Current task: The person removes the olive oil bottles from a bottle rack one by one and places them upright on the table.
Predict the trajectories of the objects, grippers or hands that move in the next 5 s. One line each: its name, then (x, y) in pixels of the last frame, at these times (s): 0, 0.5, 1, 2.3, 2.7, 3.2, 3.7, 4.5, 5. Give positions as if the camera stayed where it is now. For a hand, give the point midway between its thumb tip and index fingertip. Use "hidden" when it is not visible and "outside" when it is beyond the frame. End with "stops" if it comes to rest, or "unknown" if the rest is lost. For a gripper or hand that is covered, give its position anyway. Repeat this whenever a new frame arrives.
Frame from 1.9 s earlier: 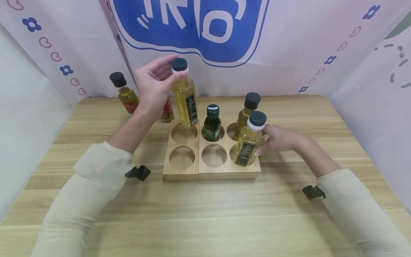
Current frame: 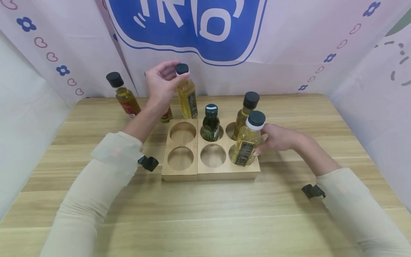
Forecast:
left hand: (180, 69) (182, 71) (184, 71) (206, 85) (211, 100) (212, 108) stops

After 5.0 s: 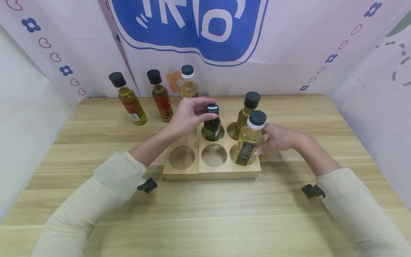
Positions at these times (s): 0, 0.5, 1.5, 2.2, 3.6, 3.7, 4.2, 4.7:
small dark green olive oil bottle: (212, 124) (213, 124) (215, 121) (213, 119) (214, 109) (214, 108) (215, 103) (215, 100)
left hand: (211, 110) (212, 110) (214, 106) (213, 99) (213, 88) (213, 87) (213, 80) (212, 77)

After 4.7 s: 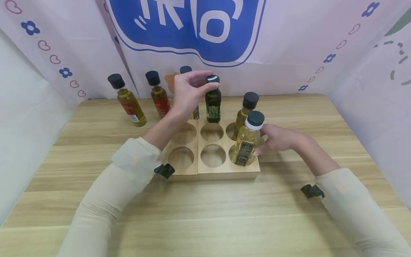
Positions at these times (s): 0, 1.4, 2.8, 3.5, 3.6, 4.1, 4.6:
left hand: (211, 78) (216, 79) (217, 85) (218, 87) (217, 87) (211, 97) (184, 112)

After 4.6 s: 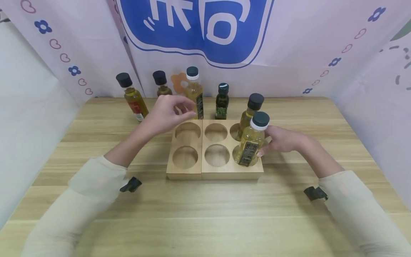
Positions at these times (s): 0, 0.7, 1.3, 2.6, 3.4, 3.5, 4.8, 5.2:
left hand: (189, 111) (175, 130) stops
right hand: (248, 145) (247, 144) (248, 145) (270, 121) (267, 117) (266, 117) (250, 122) (253, 121)

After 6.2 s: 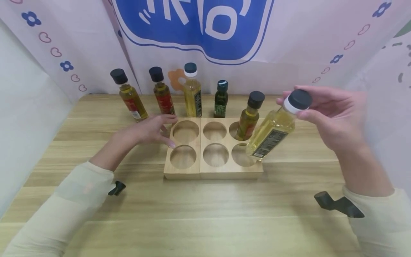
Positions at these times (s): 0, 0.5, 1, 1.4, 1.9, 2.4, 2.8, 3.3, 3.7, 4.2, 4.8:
clear olive oil bottle with black label and white collar: (274, 129) (286, 124) (292, 118) (289, 115) (281, 113) (274, 109) (270, 106) (265, 101) (261, 98) (256, 97) (250, 98)
right hand: (287, 102) (300, 95) (303, 89) (300, 87) (288, 85) (279, 83) (273, 80) (266, 76) (262, 76) (255, 75) (250, 75)

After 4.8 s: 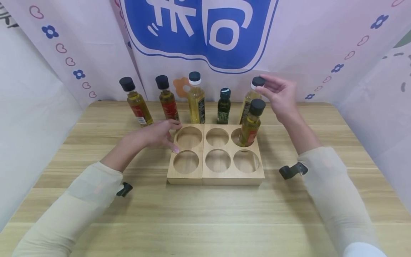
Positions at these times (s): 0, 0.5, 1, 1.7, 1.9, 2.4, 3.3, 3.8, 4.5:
right hand: (251, 83) (249, 82) (253, 82) (269, 80) (268, 84) (257, 99) (247, 106) stops

